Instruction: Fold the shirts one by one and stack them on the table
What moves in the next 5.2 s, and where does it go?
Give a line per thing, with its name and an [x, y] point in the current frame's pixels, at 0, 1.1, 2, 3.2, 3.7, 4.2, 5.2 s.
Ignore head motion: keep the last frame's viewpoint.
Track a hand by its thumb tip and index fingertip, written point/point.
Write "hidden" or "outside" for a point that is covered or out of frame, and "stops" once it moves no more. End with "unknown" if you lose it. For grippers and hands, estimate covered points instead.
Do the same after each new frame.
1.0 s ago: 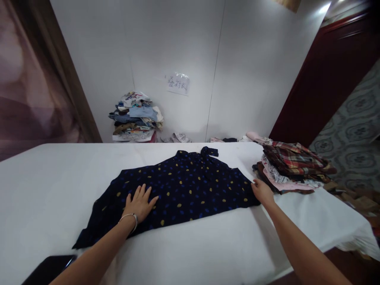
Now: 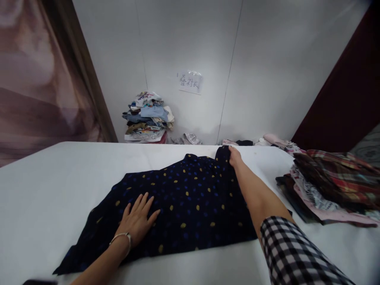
navy polka-dot shirt: [177, 206] [189, 204] [184, 208] [181, 205] [181, 207] [190, 205] [194, 206]
left hand: [157, 212]/[153, 198] [158, 209]/[166, 198] [96, 205]/[106, 207] [126, 251]/[135, 229] [122, 245]/[127, 244] [144, 187]/[143, 190] [157, 146]/[157, 146]

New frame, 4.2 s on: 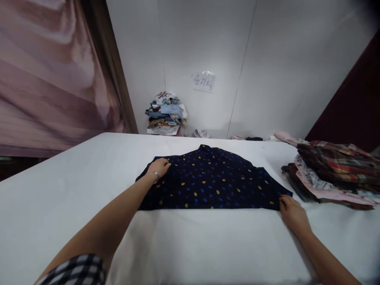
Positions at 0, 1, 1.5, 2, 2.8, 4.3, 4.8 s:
left hand: [170, 164]/[169, 167] [179, 135]/[178, 135] [212, 160]/[213, 163] unknown
right hand: [281, 202]/[278, 200] [280, 202]/[278, 200] [273, 193]/[271, 190] [221, 192]/[223, 195] [307, 82]/[312, 84] unknown

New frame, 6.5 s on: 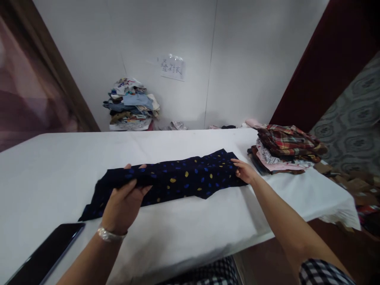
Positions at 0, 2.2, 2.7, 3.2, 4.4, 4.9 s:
navy polka-dot shirt: [175, 180] [181, 179] [185, 180] [204, 176] [178, 180] [170, 182]
right hand: [232, 165]/[230, 160] [182, 175]/[183, 165] [176, 182]/[178, 173] [193, 163]/[187, 163] [200, 170]/[200, 160] [206, 160]/[207, 157]

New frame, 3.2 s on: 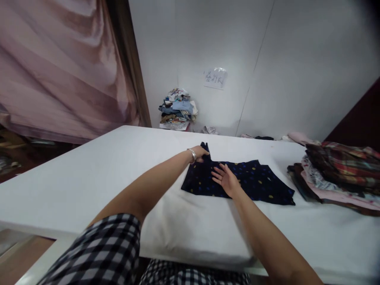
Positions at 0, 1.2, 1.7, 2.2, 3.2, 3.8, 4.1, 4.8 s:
navy polka-dot shirt: [235, 180] [209, 177] [201, 178] [202, 178] [222, 178] [223, 176] [222, 178] [223, 180]
right hand: [225, 165]/[219, 164] [231, 174]/[231, 164] [238, 165]/[238, 164] [248, 169]/[250, 169] [227, 164]/[215, 164] [227, 176]/[228, 165] [227, 180]/[229, 168] [237, 201]/[237, 202]

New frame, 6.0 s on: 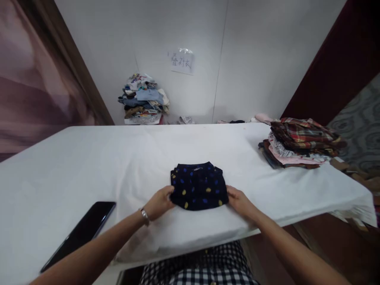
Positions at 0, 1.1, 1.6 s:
left hand: [179, 197]/[182, 190] [176, 190]/[176, 184] [187, 188]/[182, 173]
right hand: [224, 193]/[220, 192] [223, 192]/[223, 177] [213, 190]/[212, 173]

